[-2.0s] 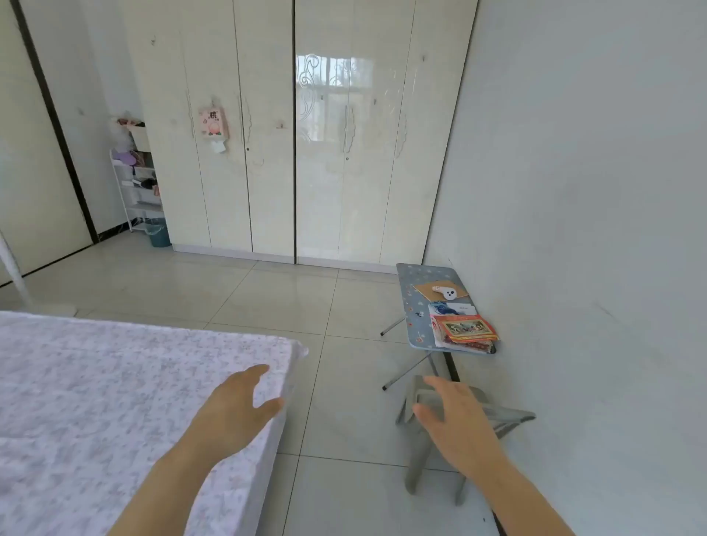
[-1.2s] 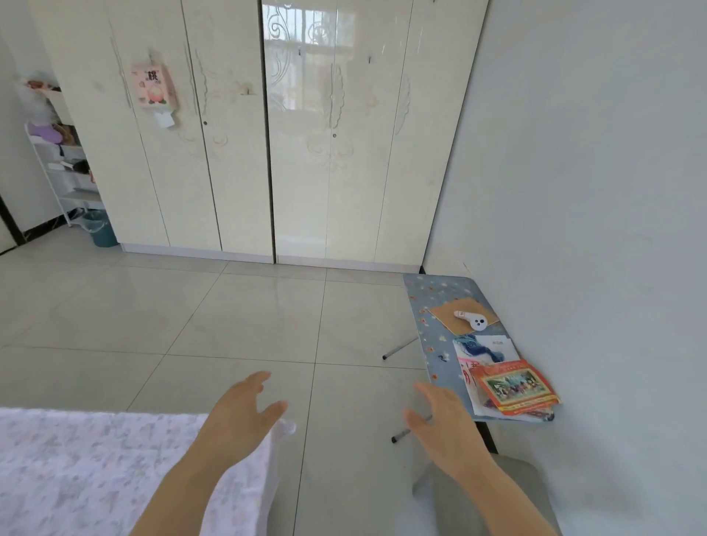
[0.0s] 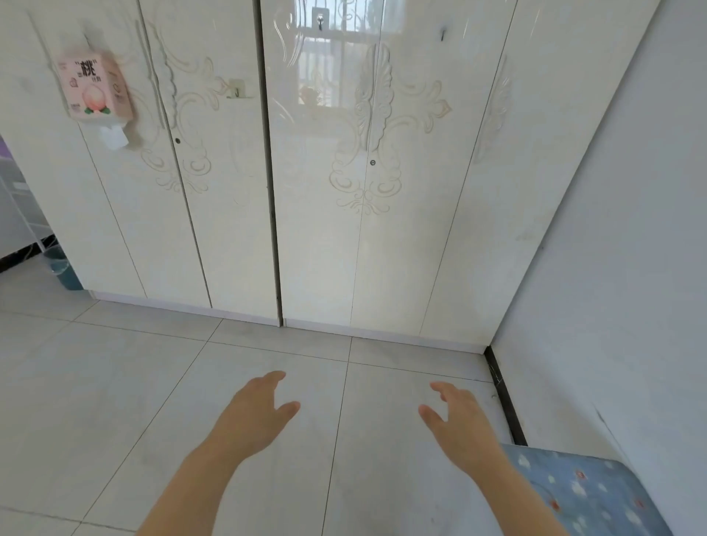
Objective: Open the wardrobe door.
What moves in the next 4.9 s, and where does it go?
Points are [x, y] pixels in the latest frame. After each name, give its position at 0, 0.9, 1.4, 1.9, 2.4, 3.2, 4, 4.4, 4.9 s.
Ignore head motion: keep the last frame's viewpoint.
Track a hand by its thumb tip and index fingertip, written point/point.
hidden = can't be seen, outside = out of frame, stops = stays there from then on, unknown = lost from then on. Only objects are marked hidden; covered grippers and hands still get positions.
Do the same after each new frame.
cream wardrobe door with keyhole: [420, 160] [420, 160] [420, 160] [420, 160] [429, 86] [415, 80] [432, 61] [468, 59] [501, 49]
left hand: [295, 394]/[284, 362] [328, 227]/[321, 219] [331, 192]/[327, 187] [348, 137]/[345, 124] [359, 107]/[361, 83] [362, 106]/[364, 83] [415, 88]/[412, 67] [466, 101]/[476, 79] [504, 108]/[501, 71]
right hand: [421, 403]/[430, 379] [388, 240]/[394, 235] [378, 202]/[385, 200] [382, 145]/[387, 136] [376, 93]/[392, 77] [386, 79]/[387, 75] [438, 74]/[440, 75] [470, 63]/[477, 50] [503, 83]/[510, 54]

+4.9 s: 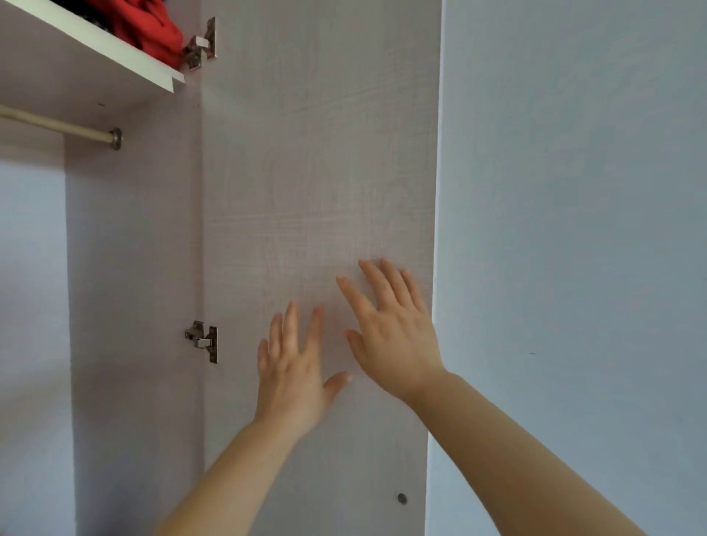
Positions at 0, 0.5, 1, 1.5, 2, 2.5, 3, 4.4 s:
cream wardrobe door with keyhole: [320, 265] [319, 277] [208, 390] [208, 390] [208, 390] hidden hidden hidden
left hand: [351, 363]/[312, 299] [362, 352]/[328, 300] [247, 391]/[218, 342] outside outside outside unknown
right hand: [351, 326]/[342, 274] [364, 324]/[359, 287] [282, 391]/[271, 356] outside outside outside unknown

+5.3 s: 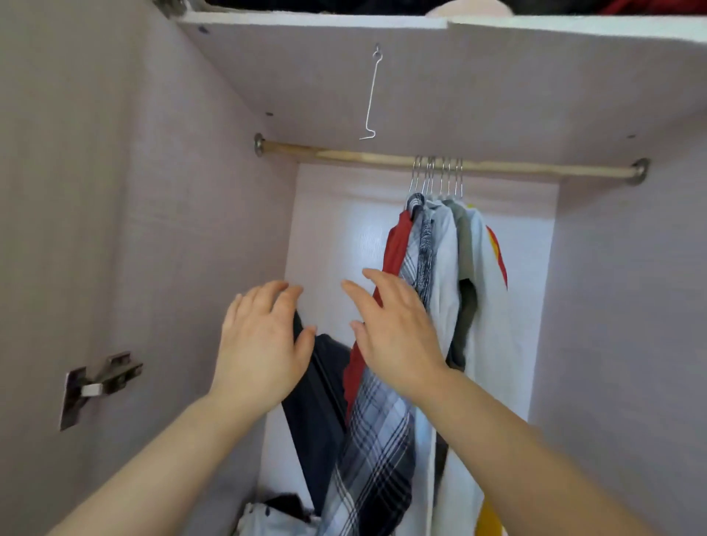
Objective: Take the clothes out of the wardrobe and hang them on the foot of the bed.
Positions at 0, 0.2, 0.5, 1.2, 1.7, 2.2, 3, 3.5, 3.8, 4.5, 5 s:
red ribbed sweater on white hanger: [381, 282] [381, 282] [392, 293] [400, 288] [413, 277] [416, 272] [298, 413] outside hidden hidden hidden
left hand: [306, 327]/[293, 288] [337, 304]/[323, 271] [362, 276]/[351, 247] [389, 221]/[381, 191] [400, 220]/[395, 194] [393, 199]/[387, 181] [243, 370]/[221, 337] outside unknown
right hand: [359, 323]/[351, 283] [368, 264]/[367, 227] [413, 270]/[419, 242] [417, 213]/[423, 192] [435, 209]/[432, 193] [429, 180]/[428, 172] [294, 326]/[282, 309] outside unknown

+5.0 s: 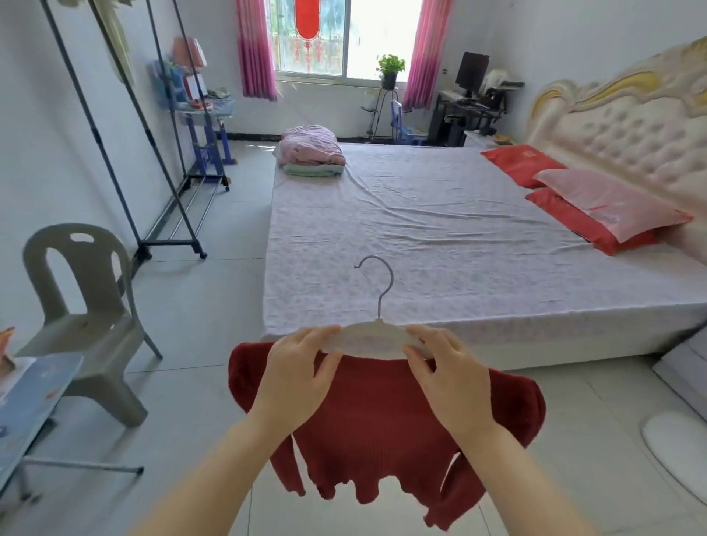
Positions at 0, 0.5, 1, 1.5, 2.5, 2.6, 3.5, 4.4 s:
red ribbed sweater on white hanger: [373, 420] [321, 288] [302, 253] [303, 264] [303, 257] [303, 257] hidden hidden
left hand: [336, 351]/[338, 327] [298, 250]/[297, 239] [283, 213]/[281, 209] [281, 223]/[279, 221] [323, 216]/[329, 208] [334, 224]/[343, 216] outside unknown
right hand: [406, 352]/[408, 329] [339, 253]/[340, 244] [311, 215]/[311, 212] [306, 223]/[306, 221] [348, 236]/[358, 230] [360, 246]/[371, 240] unknown

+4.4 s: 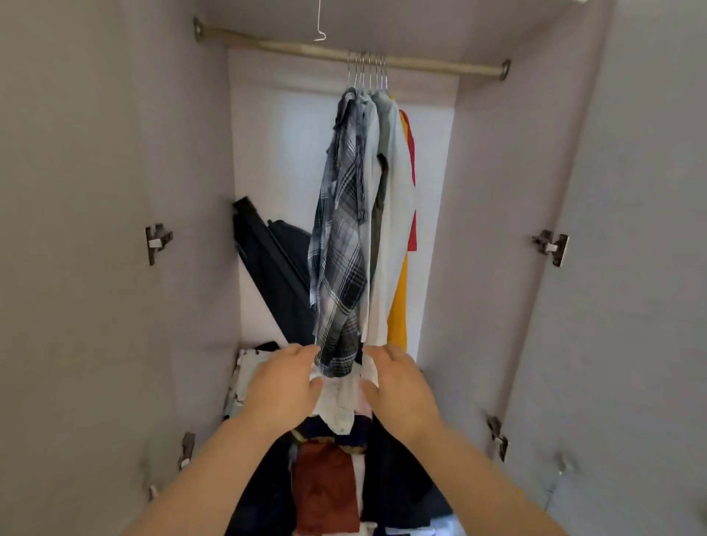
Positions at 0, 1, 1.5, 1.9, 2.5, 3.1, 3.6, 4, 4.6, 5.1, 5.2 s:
black and white plaid shirt on grey hanger: [340, 238] [351, 196] [365, 191] [354, 177] [344, 173] [294, 279] [276, 359] outside hidden hidden hidden
left hand: [322, 369]/[321, 336] [369, 134]/[375, 128] [355, 153]/[356, 127] [340, 111]/[331, 83] [325, 98]/[316, 72] [258, 249]/[248, 225] [234, 370]/[210, 346] outside unknown
right hand: [360, 374]/[361, 341] [364, 94]/[362, 72] [378, 111]/[370, 98] [379, 108]/[367, 86] [346, 80]/[345, 65] [280, 223]/[273, 215] [242, 314]/[229, 310] outside unknown

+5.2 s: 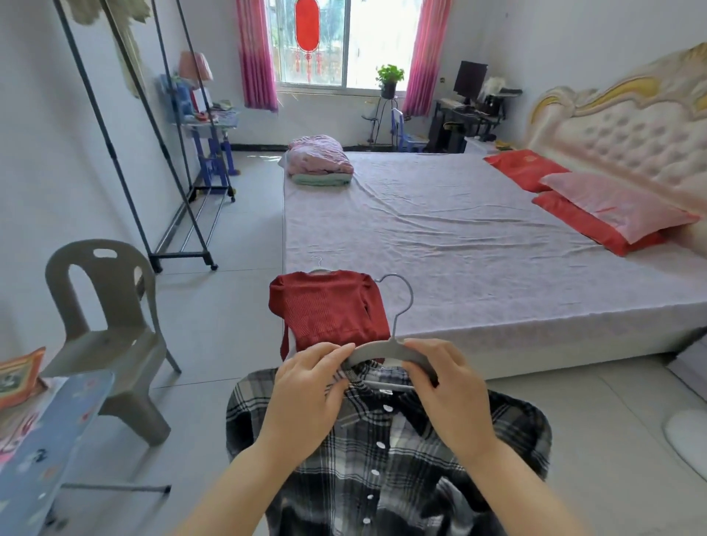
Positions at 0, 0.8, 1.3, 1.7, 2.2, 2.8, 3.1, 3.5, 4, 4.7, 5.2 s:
black and white plaid shirt on grey hanger: [381, 464] [319, 255] [323, 241] [321, 256] [324, 256] [335, 251] [335, 251] hidden hidden hidden hidden
left hand: [344, 384]/[351, 344] [303, 235]/[307, 221] [304, 219]/[307, 212] [307, 233]/[306, 227] [310, 234]/[309, 228] [350, 234]/[359, 227] [403, 275]/[422, 269] [545, 470]/[594, 474] unknown
right hand: [403, 366]/[403, 343] [335, 230]/[333, 219] [330, 218]/[326, 210] [331, 232]/[328, 227] [336, 240]/[338, 236] [373, 254]/[382, 250] [422, 309]/[440, 306] outside unknown

